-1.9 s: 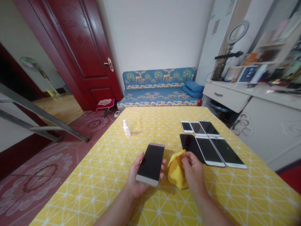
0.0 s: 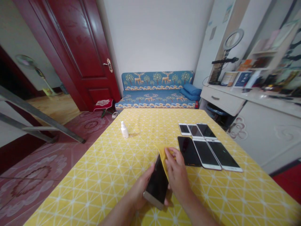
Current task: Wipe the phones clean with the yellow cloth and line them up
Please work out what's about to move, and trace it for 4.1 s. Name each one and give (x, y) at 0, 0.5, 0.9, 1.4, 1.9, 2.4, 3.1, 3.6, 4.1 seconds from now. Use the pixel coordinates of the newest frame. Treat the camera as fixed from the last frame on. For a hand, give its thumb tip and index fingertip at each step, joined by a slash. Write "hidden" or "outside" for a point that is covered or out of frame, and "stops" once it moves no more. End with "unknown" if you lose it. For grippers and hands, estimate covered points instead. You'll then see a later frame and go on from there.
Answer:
gold smartphone: (158, 181) (159, 181) (161, 181) (151, 161) (151, 164) (152, 185) (151, 172) (138, 161) (152, 163)
yellow cloth: (164, 161) (148, 172) (167, 162) (150, 170) (158, 169) (165, 171) (156, 166) (141, 205) (149, 203)
right hand: (168, 161)/(163, 149) (145, 189)/(136, 179) (171, 157)/(166, 148) (151, 179)/(144, 177) (162, 174)/(155, 170) (170, 169)/(166, 159) (160, 171)/(153, 164) (144, 202)/(147, 211) (158, 175)/(160, 160)

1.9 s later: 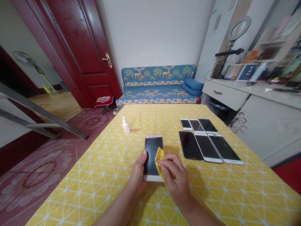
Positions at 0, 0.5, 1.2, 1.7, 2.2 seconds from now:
gold smartphone: (153, 158) (154, 177) (153, 165) (141, 155) (154, 157)
yellow cloth: (160, 162) (167, 164) (158, 160) (144, 196) (152, 194)
left hand: (148, 151)/(156, 152) (158, 161)/(167, 167) (149, 156)/(160, 157) (136, 146)/(146, 142) (152, 153)/(143, 141)
right hand: (164, 166)/(157, 163) (172, 162)/(168, 152) (162, 164)/(155, 157) (147, 193)/(150, 201) (160, 168)/(161, 154)

